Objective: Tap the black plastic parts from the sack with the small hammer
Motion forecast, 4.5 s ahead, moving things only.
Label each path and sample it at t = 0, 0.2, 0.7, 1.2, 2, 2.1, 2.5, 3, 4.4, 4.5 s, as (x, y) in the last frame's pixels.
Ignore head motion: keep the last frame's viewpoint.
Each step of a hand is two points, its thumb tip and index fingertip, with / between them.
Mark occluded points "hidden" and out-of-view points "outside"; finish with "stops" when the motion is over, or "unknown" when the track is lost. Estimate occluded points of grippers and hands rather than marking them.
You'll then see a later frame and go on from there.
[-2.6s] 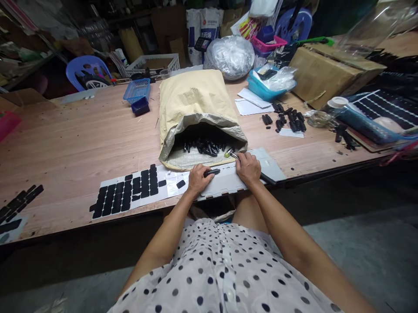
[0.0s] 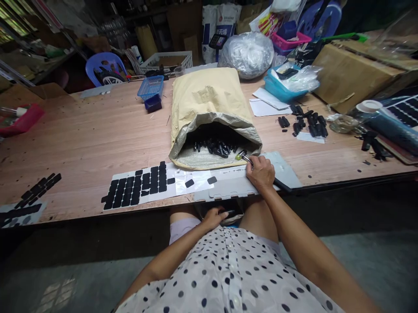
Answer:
small hammer with yellow-tipped head and black handle: (264, 172) (264, 172) (262, 172) (262, 172) (262, 172) (263, 172) (254, 181) (249, 185) (263, 173) (263, 173)
black plastic part: hidden hidden (208, 147) (214, 162) (223, 174) (224, 174) (225, 174) (224, 172) (239, 215) (234, 218)
left hand: (227, 214)/(228, 213) (225, 215)/(226, 212) (213, 148)/(211, 146) (211, 163)/(208, 164) (221, 178)/(222, 175) (222, 178)/(222, 175) (223, 177)/(224, 173) (225, 176)/(225, 173) (233, 217)/(235, 215) (231, 221)/(232, 220)
right hand: (249, 163)/(248, 159) (248, 163)/(248, 160) (249, 163)/(247, 160) (247, 163)/(247, 159) (248, 162)/(246, 159) (248, 162)/(246, 159) (246, 171)/(238, 163) (239, 179)/(232, 171) (248, 164)/(247, 159) (248, 164)/(247, 159)

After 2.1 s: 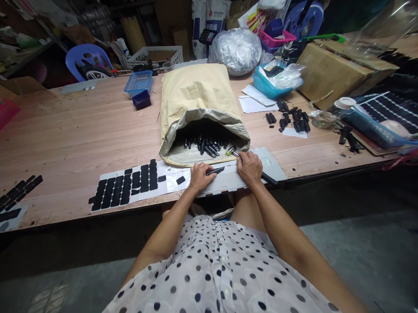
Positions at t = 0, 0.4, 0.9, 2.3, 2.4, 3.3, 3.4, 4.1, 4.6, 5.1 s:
small hammer with yellow-tipped head and black handle: (252, 167) (243, 175) (239, 180) (252, 168) stops
black plastic part: (216, 170) (217, 170) (216, 168) (230, 209) (225, 212) hidden hidden hidden hidden hidden
black plastic part: hidden hidden hidden hidden hidden (199, 147) (198, 150) (211, 170) stops
left hand: (214, 174)/(214, 172) (215, 173)/(215, 169) (216, 173)/(216, 169) (225, 211)/(227, 209) (222, 215)/(224, 214) (202, 151)/(199, 149) (201, 152)/(197, 150) (212, 172)/(208, 170) stops
right hand: (239, 158)/(237, 155) (236, 167)/(229, 159) (229, 174)/(223, 167) (239, 160)/(237, 155) stops

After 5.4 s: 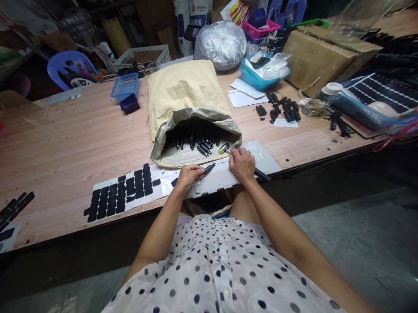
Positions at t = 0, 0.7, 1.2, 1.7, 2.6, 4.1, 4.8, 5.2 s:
small hammer with yellow-tipped head and black handle: (246, 163) (245, 163) (245, 163) (237, 176) (230, 179) (234, 177) (251, 169) (254, 171)
left hand: (207, 170)/(203, 170) (204, 171)/(203, 169) (204, 169)/(204, 168) (206, 172)/(209, 167) stops

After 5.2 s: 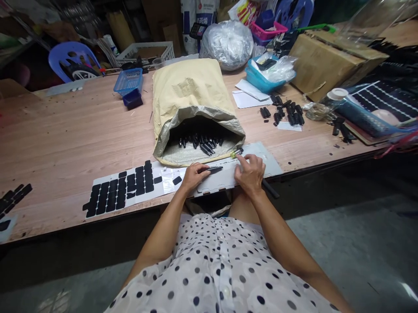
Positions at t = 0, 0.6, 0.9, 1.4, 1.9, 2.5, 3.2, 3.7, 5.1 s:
right hand: (236, 166)/(232, 156) (212, 174)/(211, 169) (212, 174)/(211, 171) (212, 174)/(211, 171) (212, 174)/(211, 170) (212, 174)/(210, 170) (201, 173)/(204, 172) (206, 170)/(205, 173) (210, 170)/(207, 175)

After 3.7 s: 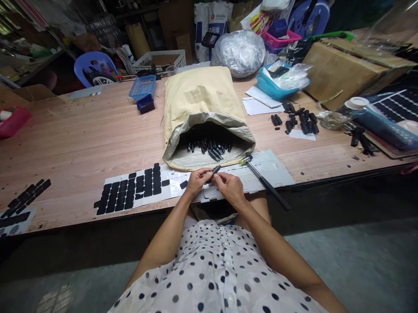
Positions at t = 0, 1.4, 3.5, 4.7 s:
right hand: (213, 176)/(212, 178) (217, 175)/(214, 181) (254, 172)/(253, 168) (248, 177)/(247, 175)

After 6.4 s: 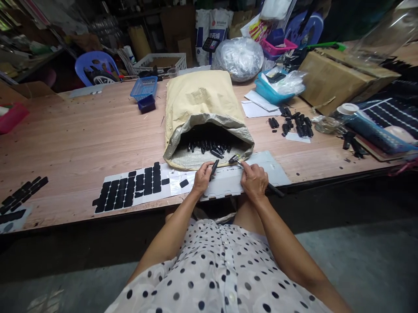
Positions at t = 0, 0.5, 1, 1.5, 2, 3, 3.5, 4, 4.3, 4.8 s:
small hammer with yellow-tipped head and black handle: (257, 176) (256, 178) (255, 177) (254, 177) (254, 177) (244, 193) (245, 192) stops
left hand: (211, 167)/(214, 164) (209, 166)/(212, 163) (206, 163)/(206, 160) (218, 172)/(210, 168) (211, 176)/(213, 172) (214, 178)/(217, 177) (216, 179)/(219, 175) stops
right hand: (245, 170)/(241, 163) (243, 172)/(240, 164) (243, 171)/(240, 163) (242, 171)/(239, 163) (242, 170)/(238, 163) (235, 184)/(226, 174) (236, 184)/(227, 174) (236, 183)/(227, 172) (236, 182)/(227, 172) (239, 182)/(232, 173)

